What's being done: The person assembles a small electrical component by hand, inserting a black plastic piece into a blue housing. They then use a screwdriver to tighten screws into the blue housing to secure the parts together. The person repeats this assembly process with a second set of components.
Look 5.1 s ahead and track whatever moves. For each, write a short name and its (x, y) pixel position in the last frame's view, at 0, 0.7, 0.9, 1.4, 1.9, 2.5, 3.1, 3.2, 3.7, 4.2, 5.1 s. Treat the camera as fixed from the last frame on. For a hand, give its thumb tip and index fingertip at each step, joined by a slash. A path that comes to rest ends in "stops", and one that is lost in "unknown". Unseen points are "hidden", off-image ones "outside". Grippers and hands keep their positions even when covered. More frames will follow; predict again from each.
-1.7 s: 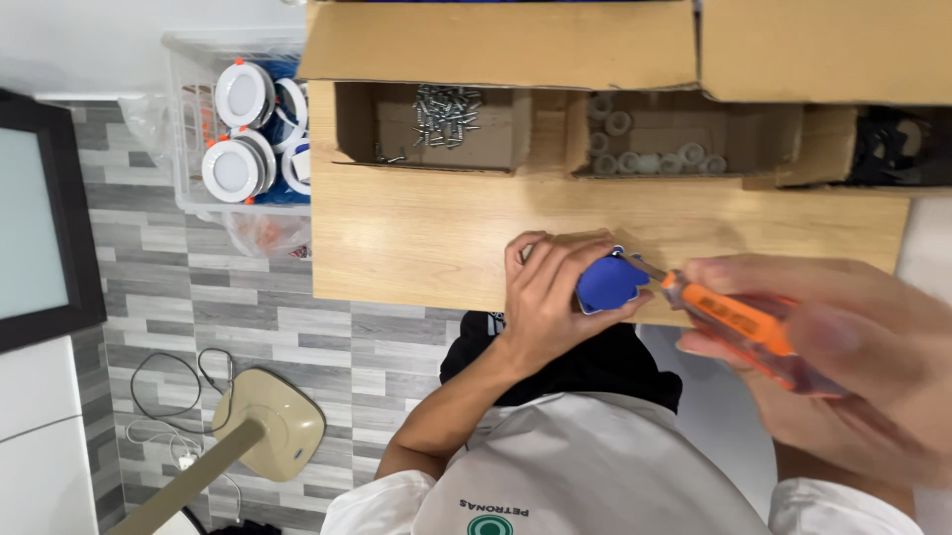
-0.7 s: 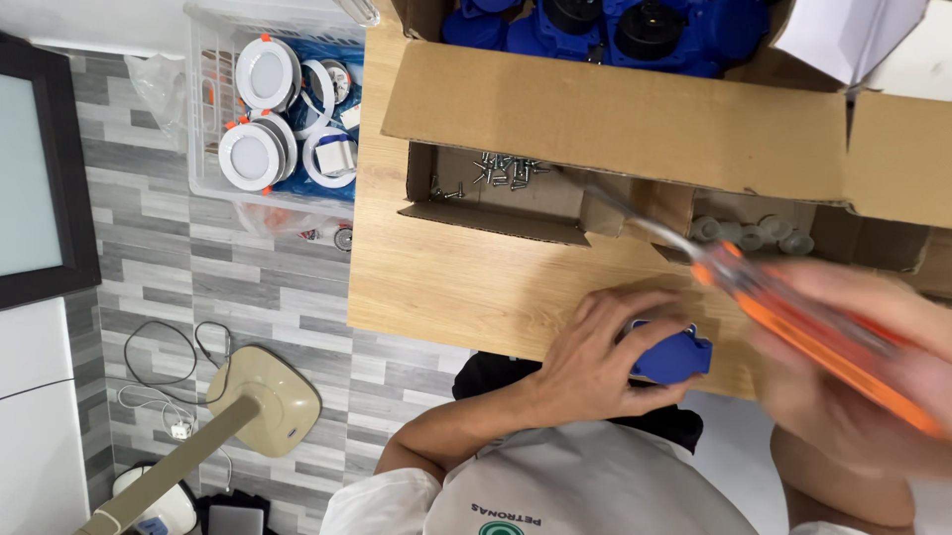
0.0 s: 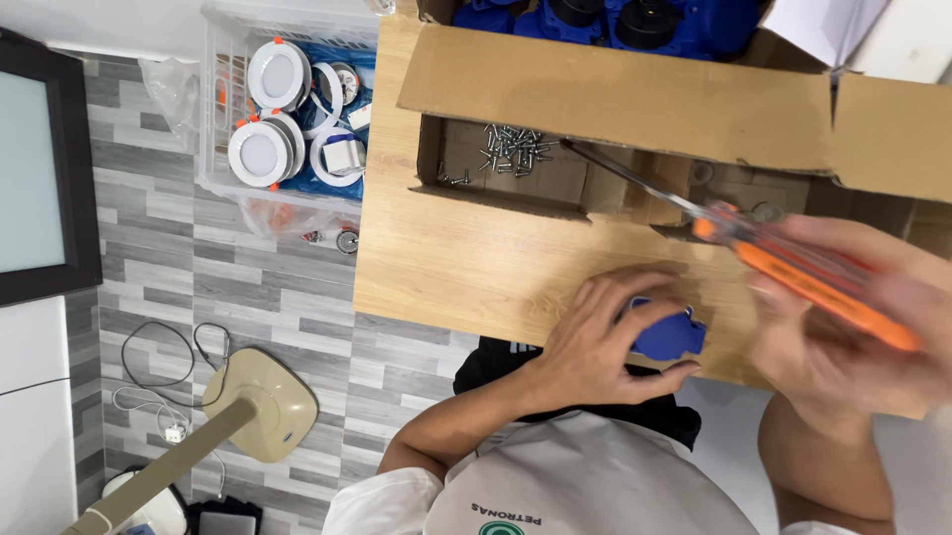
orange-handled screwdriver: (759, 247) (825, 333) (833, 356) (808, 393) (839, 445) (886, 446) (866, 472) (872, 486) (873, 507) (863, 500) (851, 489)
small silver screw: hidden (594, 199) (582, 247) (577, 332) (597, 380) (664, 353) (695, 373) (702, 379) (702, 382) (698, 375) (691, 368)
left hand: (695, 368)/(679, 303) (627, 343)/(604, 291) (591, 318)/(573, 276) (598, 344)/(598, 328) (605, 390)/(603, 381) (665, 391)/(667, 341) (667, 362)/(674, 320) (668, 360)/(675, 321) (665, 358)/(673, 319) stops
right hand: (756, 272)/(871, 257) (852, 371)/outside (877, 398)/outside (865, 432)/(936, 426) (886, 473)/outside outside/(951, 429) (798, 511)/(868, 472) (800, 531)/(942, 512) (814, 531)/outside outside/(866, 451) (862, 509)/(852, 420)

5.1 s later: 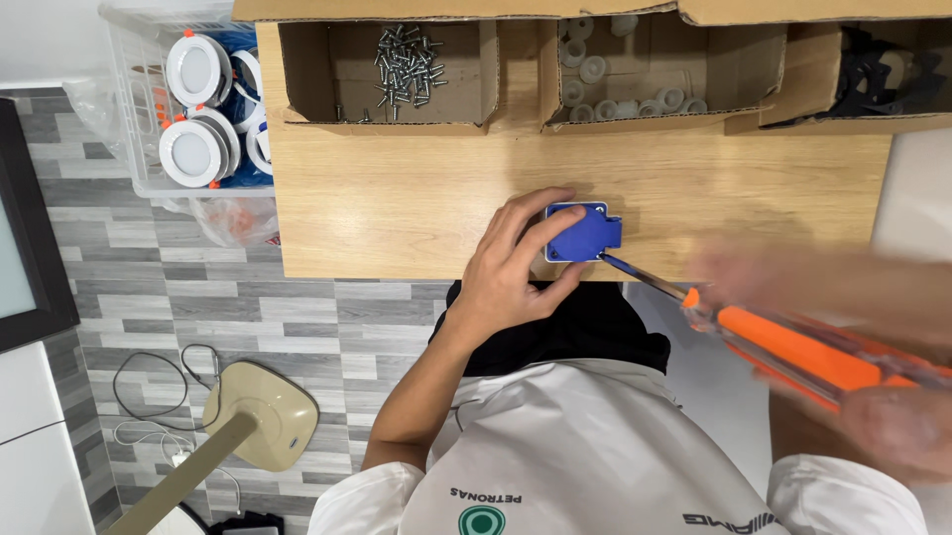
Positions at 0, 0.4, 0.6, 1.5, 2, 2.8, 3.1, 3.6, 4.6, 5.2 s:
orange-handled screwdriver: (759, 334) (742, 353) (743, 352) (740, 345) (755, 336) (762, 318) (759, 310) (750, 331) (740, 343) (743, 338)
right hand: (766, 348)/(755, 270) (701, 425)/(747, 318) (727, 394)/(816, 386) (807, 399)/(761, 272) (679, 371)/(768, 346) (768, 425)/(754, 274) (766, 362)/(699, 246) (703, 360)/(753, 326) (678, 347)/(763, 327) (804, 363)/(709, 315)

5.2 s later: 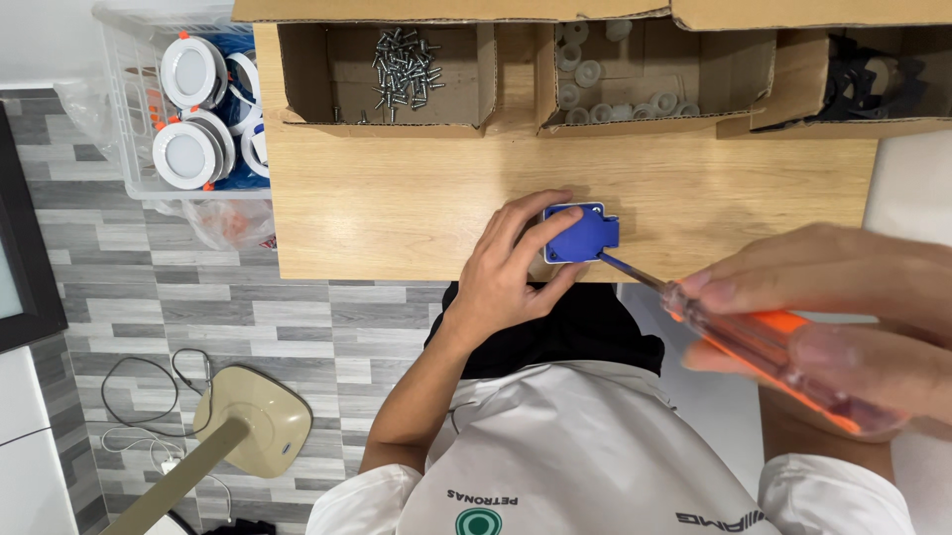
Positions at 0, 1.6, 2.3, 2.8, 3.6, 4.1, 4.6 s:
orange-handled screwdriver: (736, 331) (771, 310) (560, 93) (542, 88) (734, 236) (673, 319) (675, 330)
small silver screw: hidden hidden hidden hidden (477, 160) (478, 300) (487, 312)
left hand: (584, 256)/(576, 212) (593, 251)/(562, 219) (591, 257)/(568, 216) (593, 254)/(569, 216) (521, 274)/(494, 220) (486, 312)/(486, 287) (460, 300)/(467, 291)
right hand: (796, 354)/(703, 309) (722, 324)/(738, 307) (568, 113)/(604, 105) (549, 109)/(589, 83) (782, 268)/(866, 259) (716, 341)/(770, 324) (714, 351)/(768, 336)

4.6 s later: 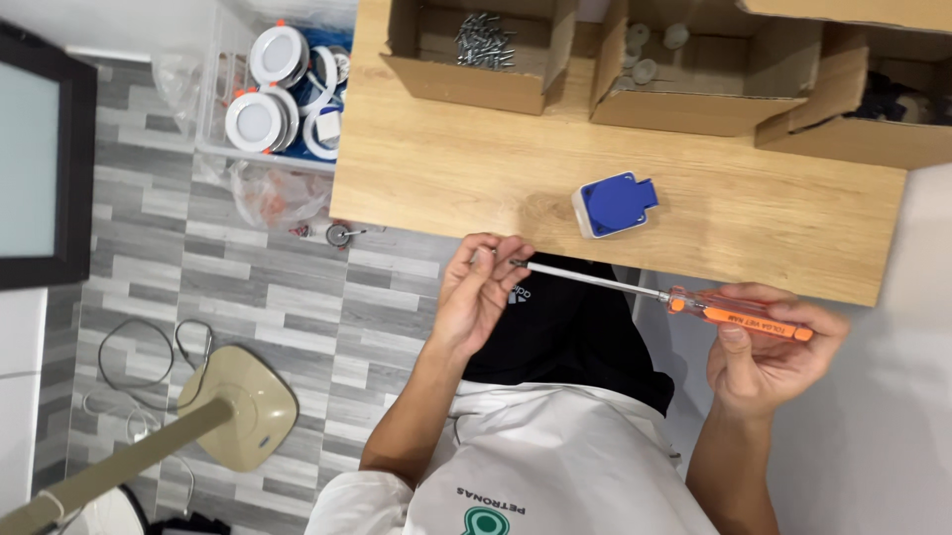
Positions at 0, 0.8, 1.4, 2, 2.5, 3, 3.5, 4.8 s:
orange-handled screwdriver: (692, 303) (683, 319) (685, 317) (605, 304) (523, 281) (583, 206) (631, 196) (631, 166)
small silver screw: (513, 263) (499, 262) (507, 281) (541, 292) (604, 311) (633, 236) hidden hidden
left hand: (488, 252)/(496, 245) (490, 260)/(502, 253) (500, 281)/(508, 274) (600, 351)/(598, 271) (547, 314)/(506, 239) (599, 232)/(573, 158) (621, 210)/(659, 150) (694, 263)/(650, 182)
right hand: (729, 323)/(783, 315) (712, 343)/(767, 345) (711, 335)/(771, 327) (578, 328)/(610, 267) (589, 250)/(610, 164) (594, 243)/(611, 176) (599, 236)/(614, 175) (606, 230)/(612, 175)

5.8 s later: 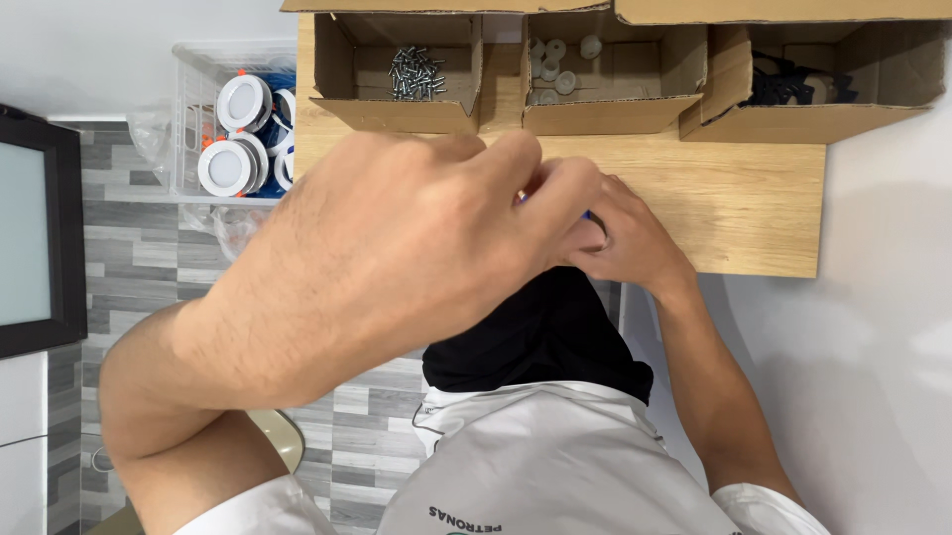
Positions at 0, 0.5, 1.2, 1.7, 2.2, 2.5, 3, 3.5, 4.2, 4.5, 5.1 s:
orange-handled screwdriver: hidden hidden (552, 255) (535, 207) (543, 206) (544, 206) (545, 208) (546, 209) (522, 207) (547, 221) (551, 229)
blue socket housing: (586, 217) (564, 206) hidden hidden (557, 213) (563, 204) hidden hidden (568, 204) (554, 224) (554, 213)
left hand: (560, 226)/(523, 204) (508, 224)/(562, 267) (507, 207)/(592, 239) (505, 192)/(531, 215) (539, 230)/(558, 276) (503, 166)/(555, 190) (533, 232)/(573, 281) (511, 188)/(572, 219) (567, 266)/(597, 232) (564, 250)/(601, 231) (570, 243)/(581, 224)
right hand: (560, 235)/(548, 192) (556, 233)/(539, 216) (561, 237)/(555, 215) (562, 239)/(554, 201) (558, 243)/(555, 210) (552, 233)/(562, 187) (566, 238)/(550, 216) (557, 226)/(553, 223) (568, 245)/(556, 189) stops

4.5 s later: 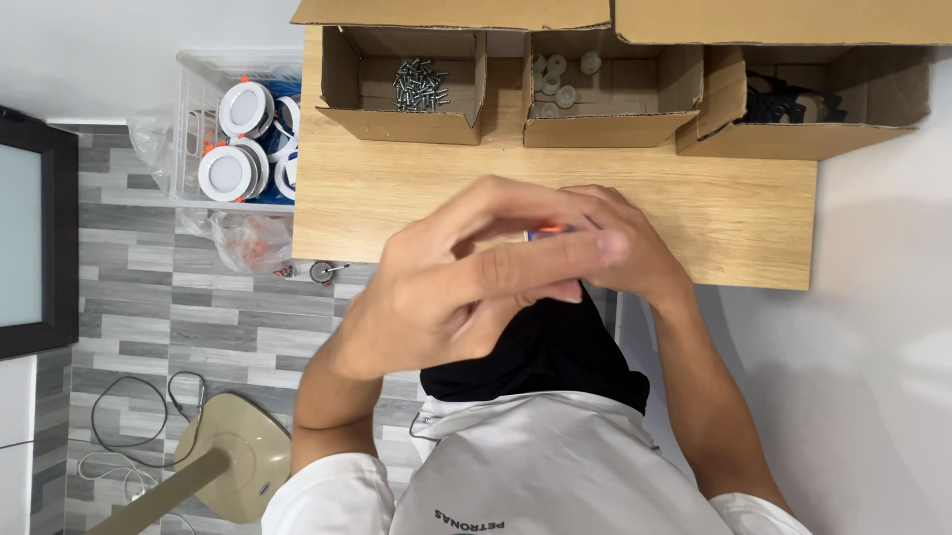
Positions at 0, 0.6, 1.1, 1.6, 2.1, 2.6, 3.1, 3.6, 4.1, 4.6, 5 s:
orange-handled screwdriver: (550, 232) (553, 239) (569, 249) (559, 218) (553, 230) (579, 286) (253, 157) (312, 39) (326, 41) (302, 133) (342, 247)
blue socket housing: (553, 233) (553, 222) (561, 227) (562, 229) (563, 220) (557, 223) (557, 223) (557, 217) (556, 214) (563, 215) (574, 208)
small silver screw: hidden hidden hidden hidden hidden hidden hidden hidden hidden (467, 69) (541, 199)
left hand: (566, 260)/(603, 243) (571, 253)/(583, 235) (540, 224)/(596, 209) (540, 235)/(556, 160) (561, 255)/(567, 186) (571, 266)/(596, 246) (302, 143)/(38, 168) (340, 48)/(236, 32) (349, 53)/(259, 37) (315, 127)/(183, 161) (342, 242)/(205, 273)
right hand: (560, 250)/(551, 202) (555, 256)/(551, 203) (563, 253)/(557, 202) (555, 259)/(561, 197) (555, 250)/(560, 192) (556, 244)/(557, 194) (553, 251)/(557, 192) (556, 244)/(559, 186) (555, 239)/(558, 185) (555, 246)/(561, 185) (568, 237)/(576, 174)

